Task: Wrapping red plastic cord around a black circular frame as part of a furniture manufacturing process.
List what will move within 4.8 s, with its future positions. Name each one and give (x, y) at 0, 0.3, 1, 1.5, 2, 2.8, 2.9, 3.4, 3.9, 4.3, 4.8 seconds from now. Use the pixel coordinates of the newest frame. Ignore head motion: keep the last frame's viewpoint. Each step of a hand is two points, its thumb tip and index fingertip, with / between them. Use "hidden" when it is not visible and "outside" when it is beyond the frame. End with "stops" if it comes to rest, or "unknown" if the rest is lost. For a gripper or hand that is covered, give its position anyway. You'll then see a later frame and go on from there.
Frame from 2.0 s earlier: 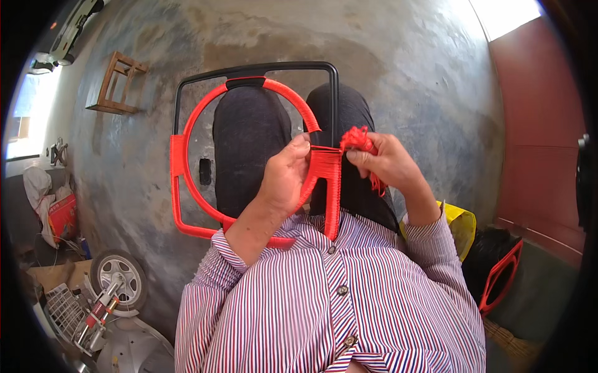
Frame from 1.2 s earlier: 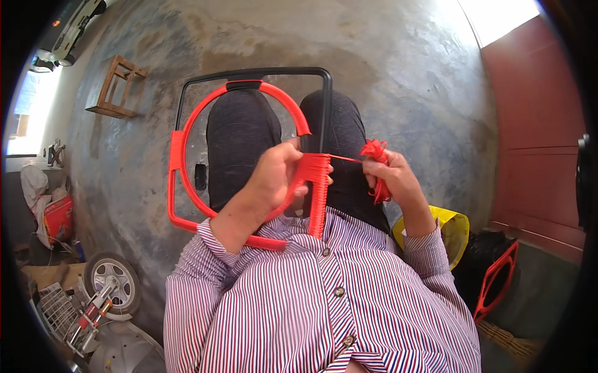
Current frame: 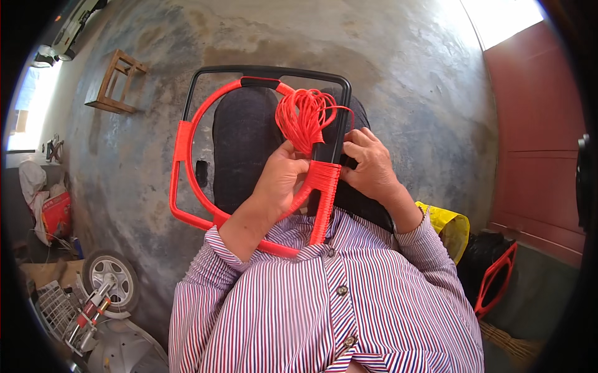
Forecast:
bundle of red plastic cord: (303, 119) (320, 136) (360, 163) (384, 173) (504, 181) (342, 159) (302, 150) (354, 168) (376, 164) (432, 153) (389, 159)
left hand: (315, 161)/(318, 141) (313, 166)/(324, 148) (318, 163)/(323, 151) (315, 162)/(317, 153) (305, 141)/(319, 145) (298, 150)/(303, 140) (296, 152)/(295, 140) (299, 149)/(296, 134) (300, 138)/(318, 133) (298, 135)/(327, 139) (294, 142)/(319, 139)
right hand: (340, 167)/(344, 155) (351, 158)/(357, 153) (352, 162)/(352, 157) (373, 180)/(372, 167) (521, 166)/(518, 170) (344, 151)/(348, 125) (337, 155)/(341, 127) (369, 181)/(367, 173) (388, 163)/(382, 159) (437, 134)/(429, 120) (380, 139)/(375, 146)

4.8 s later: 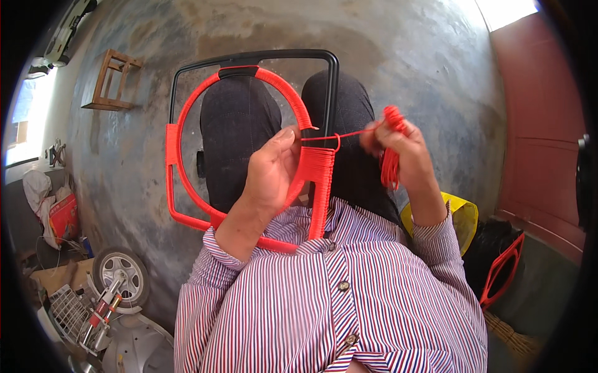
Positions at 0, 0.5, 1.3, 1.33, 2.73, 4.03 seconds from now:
bundle of red plastic cord: (392, 147) (380, 168) (380, 152) (385, 145) (355, 115) (389, 160)
left hand: (285, 133)/(313, 129) (297, 150)/(317, 142) (298, 145)/(303, 146) (297, 144)/(303, 144) (291, 134)/(305, 126) (302, 144)/(312, 134)
right hand: (382, 126)/(377, 133) (382, 134)/(388, 150) (372, 126)/(369, 127) (383, 115)/(380, 115) (363, 127)/(358, 110) (435, 142)/(421, 145)

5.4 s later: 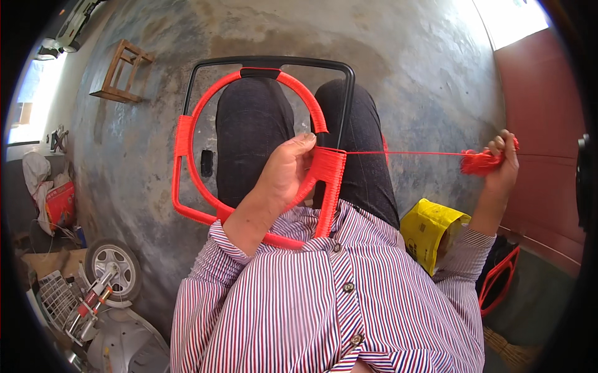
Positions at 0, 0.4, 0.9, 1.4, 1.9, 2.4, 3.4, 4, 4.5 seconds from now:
bundle of red plastic cord: (486, 159) (454, 163) (371, 179) (322, 159) (458, 164) (388, 159) (412, 183) (310, 130) (292, 100)
left hand: (311, 134)/(324, 136) (320, 144)/(328, 141) (322, 147)/(329, 144) (313, 145)/(315, 137) (297, 127)/(307, 122) (295, 123)/(326, 127) (309, 142)/(329, 135) (305, 127)/(307, 112) (315, 146)/(319, 134)
right hand: (509, 134)/(502, 134) (467, 161)/(462, 135) (345, 164)/(345, 126) (319, 158)/(313, 136) (468, 133)/(462, 138) (372, 159)/(365, 148) (404, 170)/(408, 177) (328, 134)/(317, 120) (346, 156)/(348, 140)

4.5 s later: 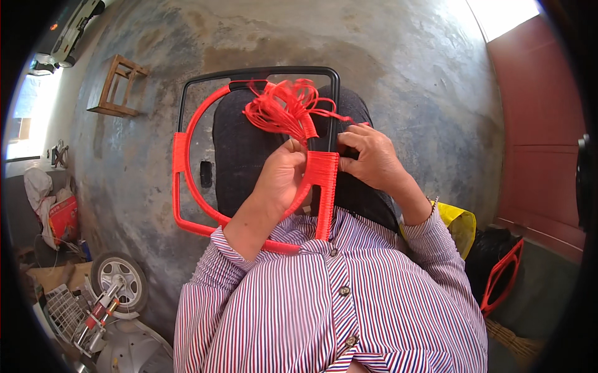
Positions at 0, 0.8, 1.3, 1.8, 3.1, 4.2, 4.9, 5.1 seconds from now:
bundle of red plastic cord: (282, 110) (471, 165) (372, 153) (392, 177) (316, 140) (400, 149) (379, 165) (376, 166)
left hand: (308, 154)/(312, 142) (308, 149)/(314, 140) (311, 153)/(317, 143) (316, 153)/(320, 149) (296, 145)/(303, 140) (291, 134)/(312, 132) (305, 152)/(322, 143) (305, 150)/(321, 140)
right hand: (339, 161)/(341, 145) (504, 140)/(495, 145) (358, 155)/(359, 150) (390, 167)/(394, 156) (330, 146)/(323, 130) (403, 120)/(393, 118) (367, 160)/(374, 168) (365, 165)/(371, 171)

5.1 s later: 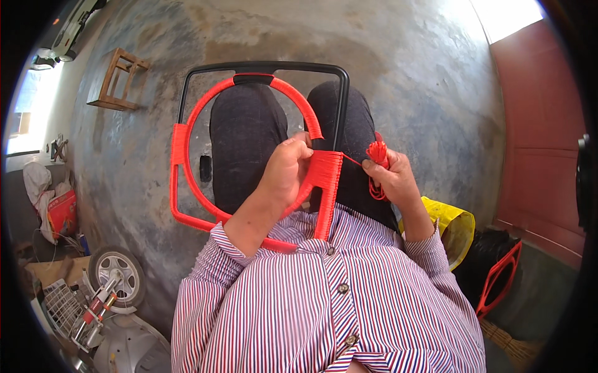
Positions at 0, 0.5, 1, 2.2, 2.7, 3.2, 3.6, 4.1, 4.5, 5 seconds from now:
bundle of red plastic cord: (377, 163) (386, 161) (422, 168) (320, 132) (316, 117) (314, 121) (322, 134) (447, 159) (359, 148) (371, 157)
left hand: (307, 145)/(323, 136) (318, 145)/(326, 132) (316, 143)/(325, 131) (296, 132)/(301, 126) (307, 154)/(310, 129) (307, 149)/(320, 125) (308, 141)/(317, 126) (305, 144)/(315, 129) (314, 143)/(320, 132) (314, 143)/(317, 137)
right hand: (366, 161)/(372, 168) (376, 155)/(378, 162) (444, 147)/(437, 151) (327, 131)/(328, 108) (341, 152)/(341, 140) (337, 155)/(335, 137) (363, 150)/(358, 144) (479, 129)/(471, 123) (352, 153)/(351, 147) (365, 152)/(363, 146)

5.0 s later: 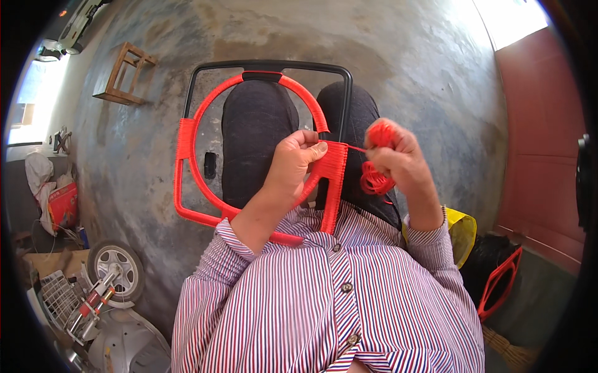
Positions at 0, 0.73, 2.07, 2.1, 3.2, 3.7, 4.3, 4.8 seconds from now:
bundle of red plastic cord: (378, 157) (413, 169) (322, 147) (323, 149) (448, 145) (402, 142) (397, 162) (314, 126)
left hand: (322, 141)/(325, 136) (320, 143)/(326, 137) (297, 130)/(304, 130) (299, 131)/(306, 131) (298, 120)/(322, 118) (308, 134)/(328, 125) (306, 135)/(325, 127) (303, 124)/(305, 113)
right hand: (373, 151)/(370, 146) (431, 164)/(419, 145) (331, 151)/(326, 126) (325, 154)/(317, 129) (462, 120)/(457, 123) (391, 126)/(391, 132) (390, 152)/(390, 155) (323, 138)/(313, 119)

